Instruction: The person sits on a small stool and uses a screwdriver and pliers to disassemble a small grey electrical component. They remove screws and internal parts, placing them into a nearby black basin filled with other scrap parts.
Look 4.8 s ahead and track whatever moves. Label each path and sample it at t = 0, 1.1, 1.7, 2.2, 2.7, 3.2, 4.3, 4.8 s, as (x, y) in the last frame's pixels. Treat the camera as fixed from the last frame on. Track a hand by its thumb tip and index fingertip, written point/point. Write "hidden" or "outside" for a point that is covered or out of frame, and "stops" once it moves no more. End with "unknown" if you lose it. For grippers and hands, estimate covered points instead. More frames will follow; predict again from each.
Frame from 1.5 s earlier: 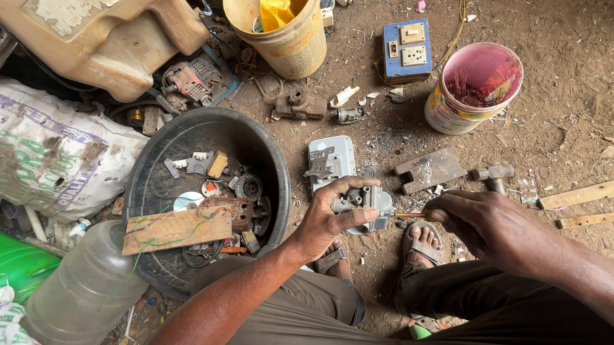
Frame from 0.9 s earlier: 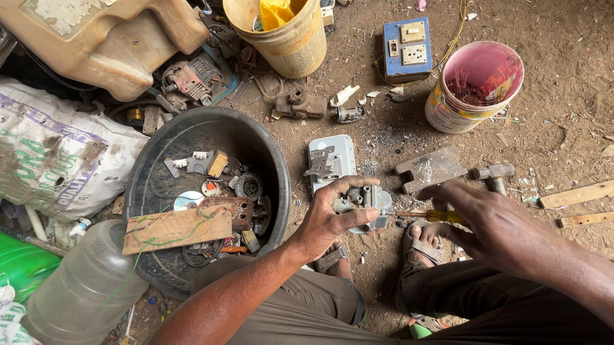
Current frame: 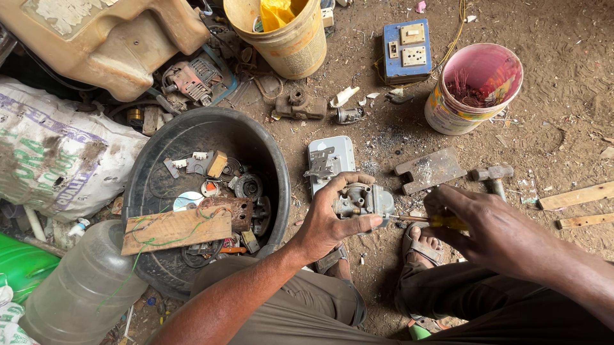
grey metal carburetor body: (356, 203) (363, 201) (358, 204) (351, 207) (351, 208) (358, 219) stops
grey metal bowl cover: (384, 203) (389, 200) (387, 209) (382, 213) (382, 212) (385, 228) stops
yellow-handled screwdriver: (435, 220) (423, 220) (434, 206) (434, 221) (431, 226) (427, 241) (425, 225) (429, 224)
left hand: (376, 224)/(372, 184) (382, 223)/(375, 188) (382, 233)/(365, 169) (370, 238)/(375, 191) (371, 241)/(375, 191) (380, 253)/(383, 209) (377, 235)/(385, 214) (327, 189)/(385, 207)
right hand: (431, 235)/(432, 210) (421, 236)/(420, 213) (425, 221)/(416, 187) (452, 239)/(433, 207) (440, 238)/(427, 215) (433, 250)/(414, 239) (443, 239)/(435, 220) (446, 237)/(437, 219)

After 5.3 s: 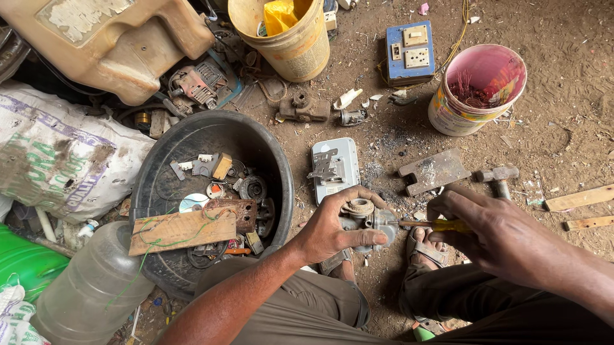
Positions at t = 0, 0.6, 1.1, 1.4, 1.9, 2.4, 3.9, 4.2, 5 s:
grey metal bowl cover: (386, 226) (382, 222) (383, 222) (382, 221) (385, 222) (391, 225) (390, 227) (374, 212) (375, 219)
yellow-handled screwdriver: (436, 224) (429, 223) (434, 222) (425, 223) (416, 225) (422, 229) hidden (431, 225) (417, 232)
left hand: (382, 242)/(384, 213) (381, 243)/(380, 209) (383, 243)/(382, 210) (381, 244)/(380, 209) (386, 249)/(382, 212) (393, 251)/(389, 212) (385, 250)/(392, 210) (368, 237)/(374, 196) (371, 250)/(376, 193)
right hand: (451, 242)/(444, 211) (442, 234)/(432, 217) (444, 237)/(428, 204) (439, 232)/(429, 212) (428, 241)/(411, 215) (417, 241)/(406, 220) (405, 252)/(391, 201) (432, 243)/(407, 204) (429, 240)/(418, 229)

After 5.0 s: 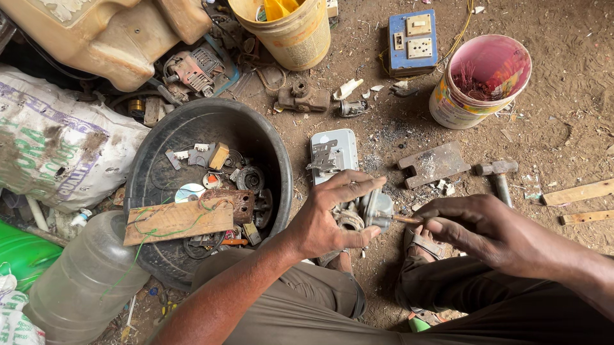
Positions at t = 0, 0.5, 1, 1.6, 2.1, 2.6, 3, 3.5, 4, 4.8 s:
grey metal carburetor body: (352, 213) (360, 225) (367, 237) (366, 239) (363, 232) stops
grey metal bowl cover: (380, 208) (387, 220) (393, 234) (391, 235) (388, 227) (388, 229) (385, 226) stops
yellow-handled screwdriver: (421, 222) (416, 228) (417, 240) (414, 243) (431, 241) (432, 226) (432, 232) (435, 229) (434, 227) (421, 228)
left hand: (375, 240)/(382, 182) (381, 248)/(392, 204) (396, 256)/(403, 218) (398, 255)/(399, 220) (396, 248)/(397, 210) (394, 249)/(392, 214) (393, 245)/(390, 211) stops
right hand: (433, 231)/(422, 219) (441, 248)/(416, 220) (433, 250)/(416, 241) (428, 258)/(411, 235) (433, 260)/(423, 232) (453, 263)/(425, 226) (449, 248)/(425, 224) (446, 245)/(432, 204) (436, 239)/(428, 213) (437, 244)/(431, 228)

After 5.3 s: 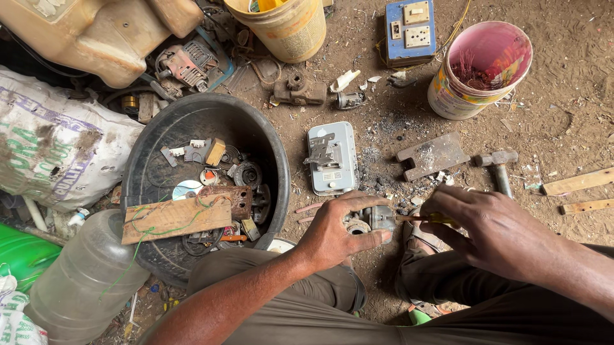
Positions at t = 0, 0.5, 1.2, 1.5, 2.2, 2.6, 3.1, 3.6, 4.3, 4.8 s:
grey metal carburetor body: (358, 224) (361, 228) (364, 228) (370, 230) (351, 210) (363, 235) (358, 218) (346, 202) (328, 225) (341, 229)
grey metal bowl cover: (382, 219) (386, 223) (388, 224) (393, 227) (377, 208) (387, 230) (413, 214) (420, 212) (379, 125) (370, 106)
yellow-handled screwdriver: (433, 218) (432, 222) hidden hidden hidden hidden hidden hidden (403, 146) (409, 161)
left hand: (389, 241)/(386, 203) (394, 245)/(389, 205) (398, 254)/(391, 205) (400, 265)/(389, 202) (381, 236)/(367, 170) (394, 268)/(392, 194) (363, 249)/(381, 206) (346, 223)/(366, 191) (328, 232)/(344, 214) (343, 224)/(353, 211)
right hand: (438, 236)/(423, 206) (420, 236)/(416, 211) (416, 241)/(406, 218) (407, 241)/(395, 218) (403, 227)/(394, 182) (416, 249)/(394, 208) (431, 243)/(421, 178) (431, 221)/(413, 191) (382, 120)/(384, 124) (429, 161)/(416, 152)

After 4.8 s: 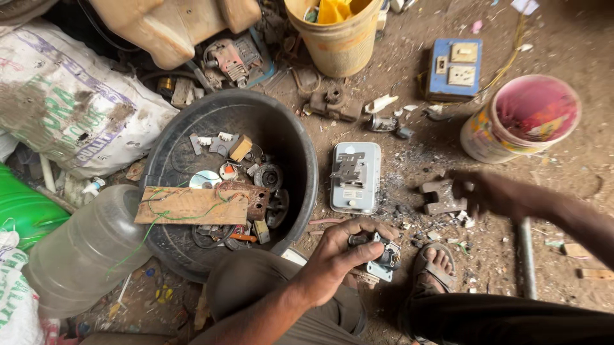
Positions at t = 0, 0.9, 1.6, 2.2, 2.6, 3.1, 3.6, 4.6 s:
grey metal carburetor body: (376, 254) (398, 251) (379, 249) (382, 253) (386, 258) (386, 261) (378, 261) (392, 263)
yellow-handled screwdriver: (437, 192) (460, 259) (455, 280) (457, 282) (447, 285) (427, 284) (428, 293) (412, 287)
left hand: (381, 250)/(389, 237) (406, 286)/(409, 234) (394, 285)/(391, 231) (396, 287)/(399, 240) (403, 293)/(406, 242) (406, 298)/(404, 240) (403, 262)/(393, 249) (401, 255)/(395, 238)
right hand: (462, 195)/(448, 183) (458, 281)/(447, 233) (480, 310)/(462, 277) (478, 307)/(463, 270) (456, 307)/(446, 276) (469, 322)/(441, 277) (447, 306)/(439, 276) (437, 308)/(418, 290)

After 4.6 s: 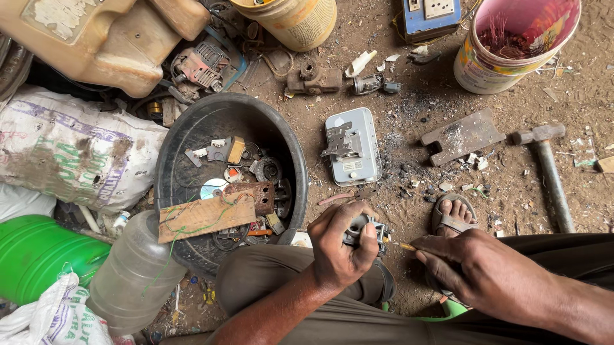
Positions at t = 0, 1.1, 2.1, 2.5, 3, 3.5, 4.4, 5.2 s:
grey metal carburetor body: (366, 233) (356, 221) (321, 222) (323, 223) (320, 214) (319, 218) (334, 232) (343, 222)
yellow-handled screwdriver: (414, 248) hidden (411, 213) stops
pink-handled pliers: (337, 199) hidden hidden (378, 186) (413, 228) (402, 261) (412, 272) (416, 254)
left hand: (372, 223)/(367, 207) (366, 210)/(368, 213) (308, 198)/(324, 195) (308, 198)/(326, 196) (322, 199)/(331, 197) (327, 210)/(329, 201) (351, 236)/(343, 211) (356, 215)/(354, 205)
right hand: (433, 265)/(415, 250) (430, 256)/(417, 230) (355, 208)/(353, 186) (377, 190)/(369, 167) (445, 242)/(447, 199) (439, 289)/(425, 281) (445, 290)/(452, 298) (448, 277)/(433, 251)

